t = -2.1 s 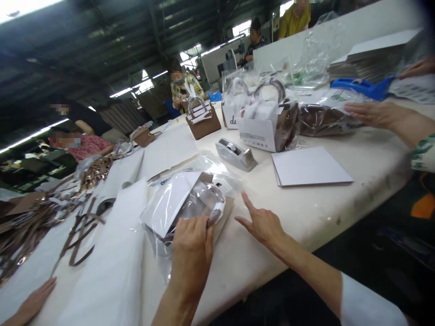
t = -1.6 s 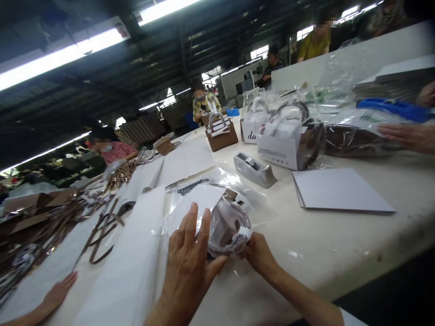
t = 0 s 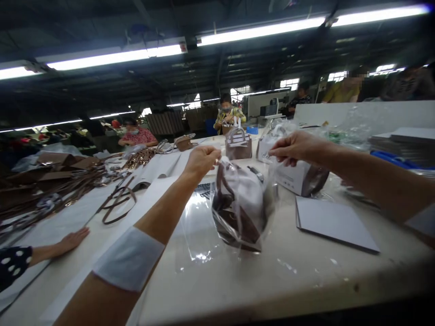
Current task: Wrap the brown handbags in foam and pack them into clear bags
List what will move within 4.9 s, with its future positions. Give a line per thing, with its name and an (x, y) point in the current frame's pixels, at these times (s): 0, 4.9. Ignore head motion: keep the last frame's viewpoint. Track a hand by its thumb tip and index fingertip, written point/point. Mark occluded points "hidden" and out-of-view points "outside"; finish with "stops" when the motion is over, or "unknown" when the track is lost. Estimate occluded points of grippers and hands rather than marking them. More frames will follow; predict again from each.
left hand: (218, 151)/(219, 158) outside/(116, 300)

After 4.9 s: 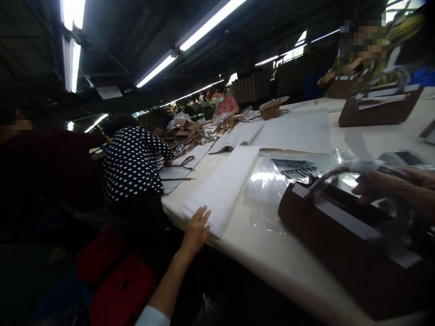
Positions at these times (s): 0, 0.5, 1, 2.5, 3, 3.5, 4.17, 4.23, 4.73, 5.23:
brown handbag with wrapped handles: hidden hidden (331, 222) hidden (275, 190) (275, 190) (286, 226) (286, 228) (287, 228) (275, 222)
white foam strip: (223, 186) (225, 182) (273, 193) (276, 171) (278, 182) (268, 149) (279, 168) (280, 170) (273, 189) (275, 223)
left hand: (211, 225)/(214, 215) (213, 190)/(214, 188) (298, 279)/(300, 276) unknown

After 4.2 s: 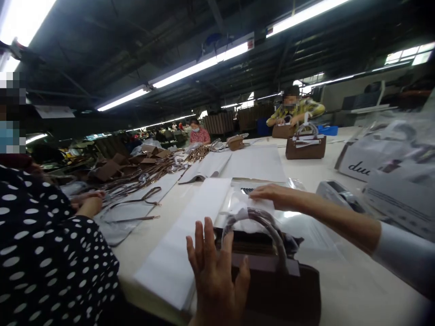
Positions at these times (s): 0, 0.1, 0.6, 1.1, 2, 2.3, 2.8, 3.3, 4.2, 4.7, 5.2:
brown handbag with wrapped handles: (266, 281) (268, 282) (268, 281) (255, 270) (290, 281) (286, 274) (281, 278) (277, 268) stops
white foam strip: (250, 204) (252, 207) (247, 230) (254, 275) (301, 313) (296, 304) (275, 289) (284, 262) (283, 262) (285, 264) (286, 266)
left hand: (240, 259)/(235, 239) (247, 257)/(236, 234) (244, 236)/(244, 224) outside (286, 296)/(283, 303) (286, 289)/(285, 295) (317, 204)/(298, 203) (322, 282)/(333, 273) (324, 321)/(333, 304) unknown

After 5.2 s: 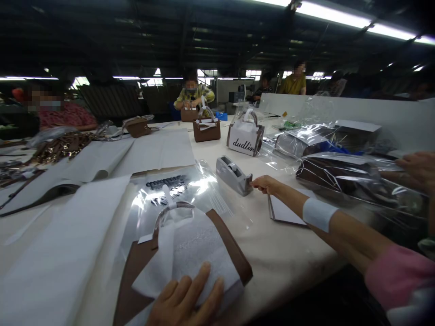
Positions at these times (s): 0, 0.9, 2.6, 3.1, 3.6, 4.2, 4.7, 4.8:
brown handbag with wrapped handles: (184, 270) (177, 284) (186, 282) (174, 260) (174, 284) (179, 301) (187, 282) (187, 279)
white foam strip: (190, 261) (183, 266) (186, 252) (192, 230) (176, 267) (176, 286) (183, 278) (182, 276)
piece of clear tape: (250, 184) (222, 286) hidden hidden hidden hidden hidden hidden
left hand: (212, 314)/(218, 286) (207, 323)/(222, 289) (153, 230)/(175, 210) (174, 227)/(174, 217) (142, 262)/(146, 235) (149, 325)/(147, 319) (137, 316)/(134, 322) (128, 317)/(128, 320)
right hand: (251, 183)/(252, 186) (224, 285)/(235, 295) (176, 264)/(172, 253) unknown

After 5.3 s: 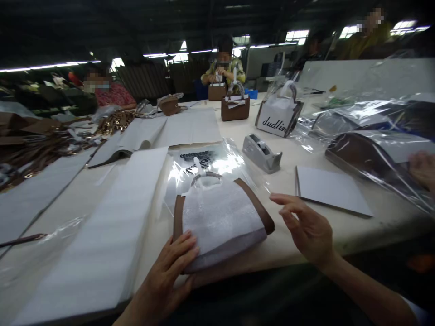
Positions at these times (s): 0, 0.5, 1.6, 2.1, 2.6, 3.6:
piece of clear tape: hidden hidden hidden (280, 153) (274, 167) (201, 268)
right hand: (281, 217)/(276, 218) (256, 245)/(265, 244) (278, 142)/(278, 145) (280, 151)/(284, 151) (276, 170)/(277, 173) (210, 258)/(214, 261)

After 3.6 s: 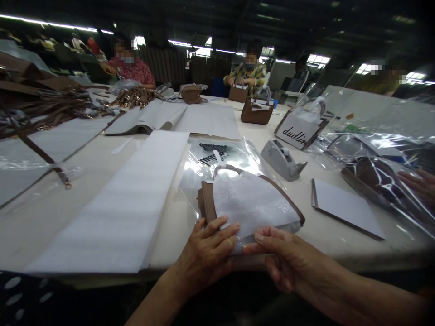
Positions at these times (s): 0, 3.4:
brown handbag with wrapped handles: (248, 208) (357, 179)
white foam strip: (251, 206) (380, 177)
clear plastic bag with black lettering: (217, 161) (221, 178)
left hand: (233, 253)/(237, 243) (228, 204)/(226, 208)
right hand: (254, 238)/(254, 243) (310, 199)/(300, 193)

